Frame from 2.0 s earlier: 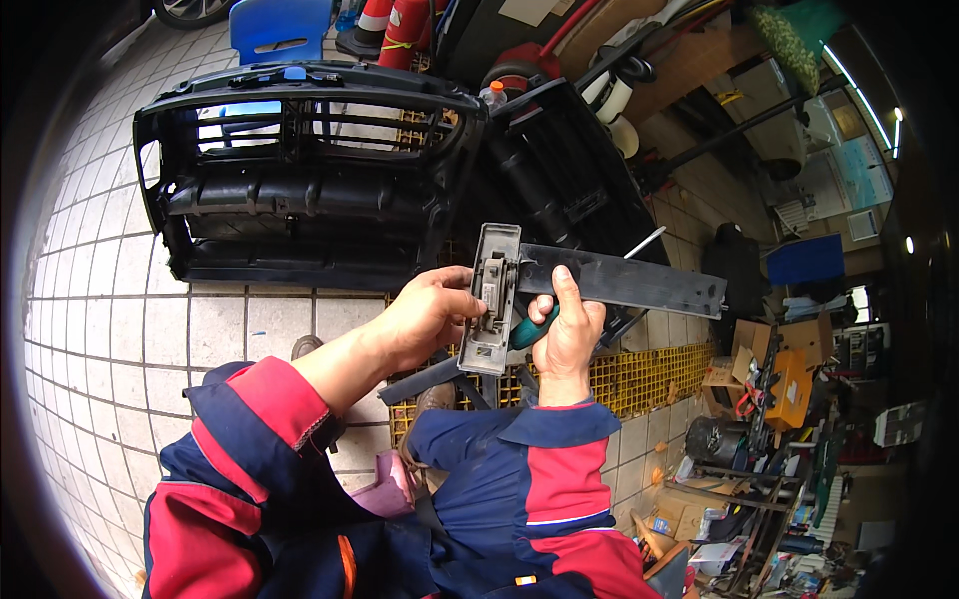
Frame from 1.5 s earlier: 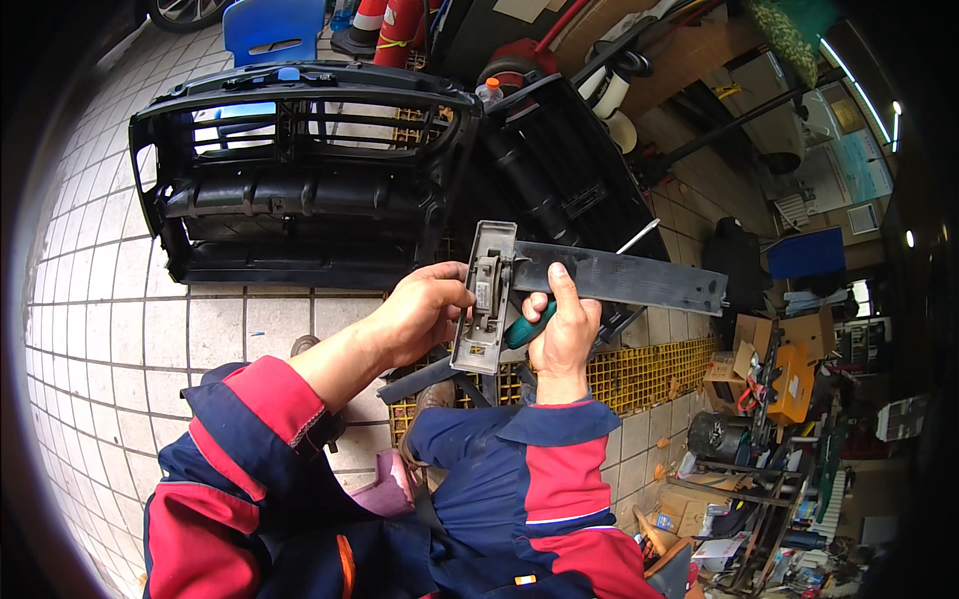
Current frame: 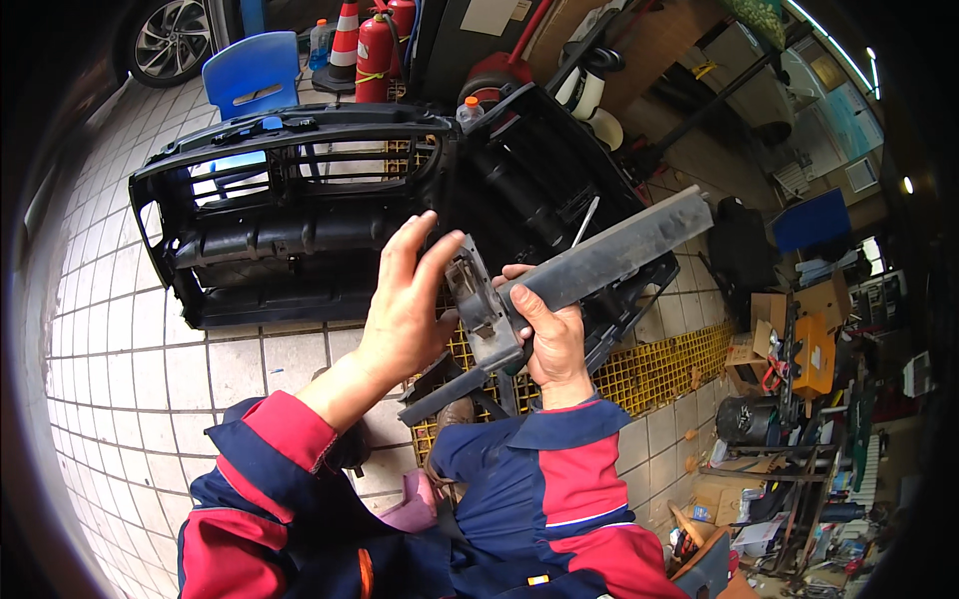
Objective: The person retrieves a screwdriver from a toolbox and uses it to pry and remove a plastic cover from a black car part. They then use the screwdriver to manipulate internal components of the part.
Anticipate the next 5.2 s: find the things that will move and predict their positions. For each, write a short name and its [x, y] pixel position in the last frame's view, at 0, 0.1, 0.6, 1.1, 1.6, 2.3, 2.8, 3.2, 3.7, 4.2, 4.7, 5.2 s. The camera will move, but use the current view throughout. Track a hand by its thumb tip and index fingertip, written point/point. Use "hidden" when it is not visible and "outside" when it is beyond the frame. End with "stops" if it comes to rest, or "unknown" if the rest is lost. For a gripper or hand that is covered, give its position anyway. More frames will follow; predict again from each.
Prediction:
gray plastic actuator housing: [481, 305] [476, 296] [467, 293] [509, 371] [498, 433] [489, 428] [489, 435] [492, 429] [485, 421] [497, 434] [479, 361] [457, 354]
long black plastic slat: [607, 255] [620, 258] [555, 240] [607, 280] [610, 306] [583, 290] [594, 294] [586, 301] [567, 309] [631, 356] [630, 291] [600, 292]
green-handled screwdriver: [574, 244] [579, 245] [526, 315] [637, 407] [580, 521] [578, 519] [579, 523] [574, 511] [561, 494] [628, 455] [552, 320] [557, 324]
left hand: [440, 306]/[454, 236] [453, 315]/[443, 220] [473, 325]/[473, 274] [500, 397]/[525, 336] [455, 405]/[521, 392] [446, 369]/[506, 381] [447, 381]/[513, 387] [448, 363]/[512, 387] [460, 363]/[504, 377] [494, 398]/[517, 396] [506, 336]/[506, 336] [431, 293]/[482, 325]
right hand: [513, 285]/[507, 271] [515, 286]/[511, 269] [534, 280]/[504, 276] [640, 417]/[630, 374] [592, 562]/[593, 523] [598, 552]/[602, 522] [601, 557]/[602, 532] [596, 547]/[593, 519] [577, 529]/[578, 500] [604, 468]/[605, 434] [535, 323]/[531, 323] [593, 289]/[561, 302]

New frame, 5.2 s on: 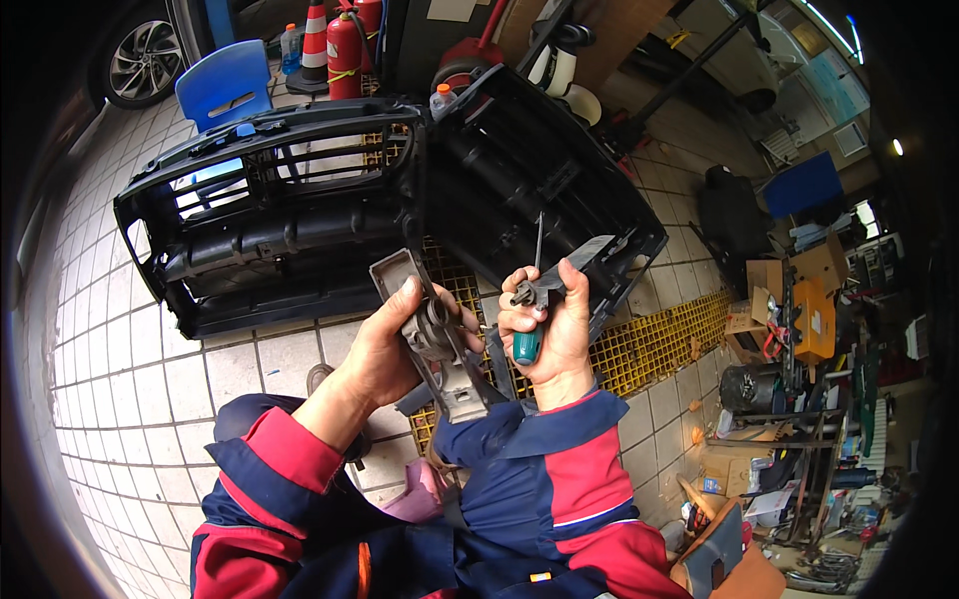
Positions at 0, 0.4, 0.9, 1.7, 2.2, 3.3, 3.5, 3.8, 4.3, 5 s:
gray plastic actuator housing: [432, 334] [425, 339] [426, 340] [431, 335] [439, 321] [461, 300] [466, 299] [467, 298] [460, 302] [454, 306]
long black plastic slat: [575, 261] [565, 258] [549, 259] [559, 264] [555, 266] [574, 255] [572, 258] stops
green-handled screwdriver: [533, 297] [520, 290] [505, 284] [511, 286] [512, 291] [533, 283] [534, 283] [534, 280] [531, 285] [527, 286]
left hand: [400, 274]/[455, 303] [386, 270]/[466, 314] [390, 274]/[473, 315] [392, 270]/[469, 314] [398, 267]/[469, 297] [439, 299]/[463, 275] [442, 295]/[466, 281] [443, 293]/[467, 276] [444, 306]/[465, 271] [432, 301]/[457, 280]
right hand: [568, 258]/[536, 275] [552, 270]/[518, 282] [559, 285]/[507, 289] [554, 278]/[511, 286] [547, 272]/[505, 287] [561, 262]/[521, 273] [562, 262]/[524, 272] [562, 261]/[525, 271] [560, 264]/[521, 272] [539, 275]/[518, 272]

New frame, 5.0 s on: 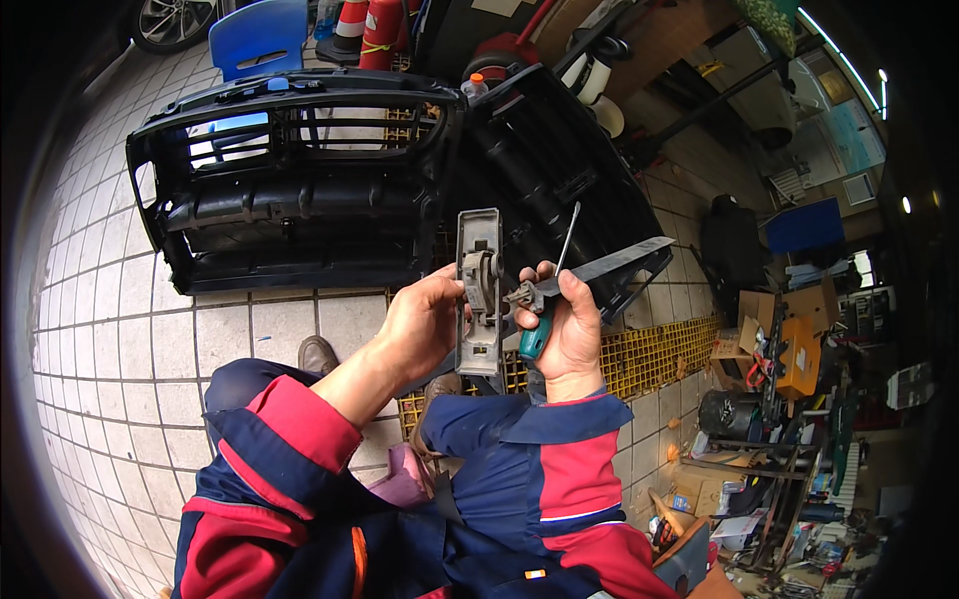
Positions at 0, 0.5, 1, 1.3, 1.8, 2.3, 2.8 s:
green-handled screwdriver: [554, 282] [562, 280] [546, 320] stops
left hand: [459, 283]/[484, 265] [451, 282]/[482, 268] [448, 281]/[482, 272] [451, 276]/[484, 276] [449, 275]/[485, 281] [442, 275]/[489, 280] [442, 273]/[487, 279]
right hand: [568, 272]/[546, 267] [572, 270]/[555, 272] [544, 268]/[549, 265] stops

